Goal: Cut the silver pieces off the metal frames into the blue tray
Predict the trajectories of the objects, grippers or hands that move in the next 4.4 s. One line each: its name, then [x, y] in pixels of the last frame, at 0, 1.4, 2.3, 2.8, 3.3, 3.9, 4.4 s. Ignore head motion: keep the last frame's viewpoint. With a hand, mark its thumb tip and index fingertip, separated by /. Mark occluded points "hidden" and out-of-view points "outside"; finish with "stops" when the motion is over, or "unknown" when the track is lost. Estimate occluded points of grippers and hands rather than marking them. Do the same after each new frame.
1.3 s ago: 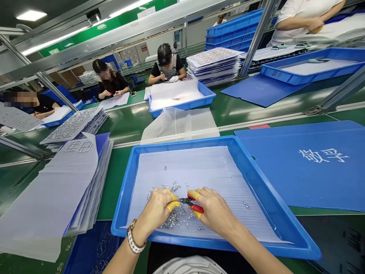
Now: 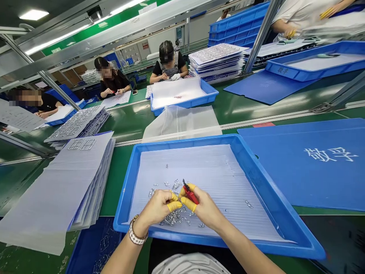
red-handled cutters: [190, 193] [211, 196] [199, 193] [197, 190] [213, 191] [215, 189] [200, 188]
left hand: [182, 203]/[177, 209] [185, 201]/[183, 204] [187, 192]/[186, 193] [186, 191]/[186, 195] [188, 202]/[190, 202] [189, 198]/[190, 194] [186, 186]/[184, 184]
right hand: [181, 196]/[183, 196] [218, 199]/[213, 197] [193, 196]/[191, 189] [187, 194]/[189, 191] [218, 197]/[215, 196] [217, 194]/[214, 192] [191, 190]/[192, 185]

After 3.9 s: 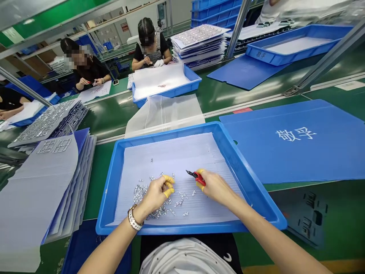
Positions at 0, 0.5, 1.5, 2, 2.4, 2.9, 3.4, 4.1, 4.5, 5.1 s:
red-handled cutters: [197, 177] [182, 179] [183, 178] [180, 178] [180, 177] [175, 170] [174, 174] [175, 176] [175, 177] [187, 180]
small silver piece: [173, 186] [169, 182] [172, 182] [169, 182] [169, 182] [163, 177] [164, 179] [165, 178] [165, 177] hidden
left hand: [173, 190]/[174, 186] [168, 180]/[166, 178] [172, 183]/[170, 183] [170, 183]/[168, 183] [169, 182]/[167, 182] [161, 177]/[159, 176] [165, 180]/[161, 178] [166, 178]/[164, 176] [165, 177]/[165, 175] [163, 177]/[165, 175]
right hand: [199, 182]/[197, 181] [173, 183]/[174, 177] [171, 179]/[174, 177] [170, 179]/[171, 177] [170, 180]/[171, 176] [163, 178]/[165, 168] [164, 181]/[165, 172] [166, 177]/[166, 169] [165, 176]/[164, 171] [190, 186]/[185, 178]

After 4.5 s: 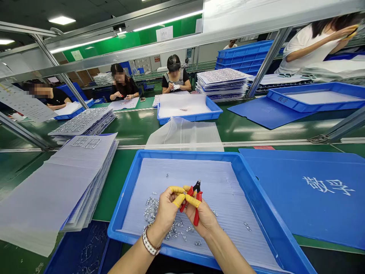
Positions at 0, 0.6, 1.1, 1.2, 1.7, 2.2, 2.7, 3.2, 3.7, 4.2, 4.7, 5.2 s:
red-handled cutters: [196, 196] [202, 204] [209, 200] [208, 200] [206, 198] [203, 198] [202, 199] [202, 200] [202, 199] [200, 197] [222, 200] [219, 202]
left hand: [186, 194]/[184, 192] [177, 195]/[180, 193] [187, 199]/[189, 197] [186, 198]/[189, 198] [192, 199]/[192, 186] [189, 198]/[190, 187] [190, 199]/[191, 188] [192, 200]/[187, 198] [189, 200]/[185, 198] [191, 204]/[188, 204] [175, 196]/[178, 197] [180, 194]/[181, 197]
right hand: [187, 193]/[184, 188] [205, 212]/[200, 202] [207, 205]/[202, 196] [206, 206]/[202, 197] [195, 200]/[195, 191] [194, 197]/[192, 190] [192, 198]/[190, 189] [189, 198]/[192, 191] [192, 199]/[192, 192] [188, 196]/[188, 191] [211, 199]/[210, 192] [209, 202]/[208, 194]

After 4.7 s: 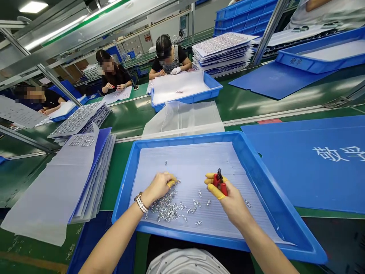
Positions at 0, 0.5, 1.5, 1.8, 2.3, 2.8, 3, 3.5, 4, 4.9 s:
red-handled cutters: [220, 182] [216, 184] [200, 185] [199, 186] [203, 181] [199, 184] [199, 185] [198, 184] [201, 186] [200, 189]
left hand: [173, 182]/[177, 183] [178, 179]/[180, 183] [182, 188]/[185, 191] [182, 188]/[184, 190] [182, 187]/[184, 191] [187, 191]/[185, 193] [186, 190]/[183, 190] [185, 189]/[180, 187] [187, 193]/[183, 192] [189, 196]/[185, 195]
right hand: [207, 183]/[208, 175] [206, 185]/[205, 178] [187, 187]/[189, 179] [186, 187]/[188, 179] [191, 182]/[192, 177] [187, 185]/[188, 182] [187, 185]/[187, 182] [187, 186]/[188, 183] [189, 187]/[190, 184] [190, 193]/[189, 187]

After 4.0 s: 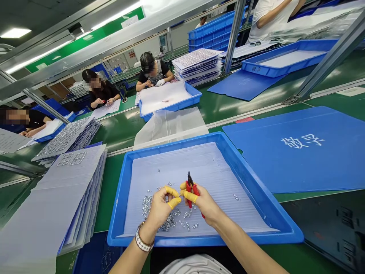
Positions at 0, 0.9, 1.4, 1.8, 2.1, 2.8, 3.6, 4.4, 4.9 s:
left hand: [180, 198]/[177, 197] [182, 200]/[178, 200] [182, 200]/[177, 198] [181, 199]/[177, 198] [181, 198]/[178, 198] [171, 184]/[172, 183] [176, 193]/[179, 194] [171, 192]/[173, 192] [170, 192]/[173, 192]
right hand: [181, 191]/[182, 188] [181, 197]/[181, 191] [180, 194]/[180, 192] [180, 194]/[180, 191] [181, 194]/[180, 191] [196, 189]/[193, 188] [178, 191]/[181, 191] [177, 191]/[179, 187] [177, 192]/[177, 187]

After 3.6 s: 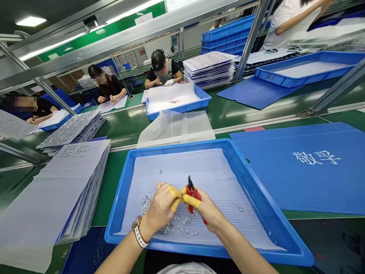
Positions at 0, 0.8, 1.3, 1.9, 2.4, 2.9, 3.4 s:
left hand: [178, 196]/[181, 198] [174, 195]/[176, 195] [172, 195]/[176, 196] [174, 194]/[175, 194] [177, 200]/[178, 197] stops

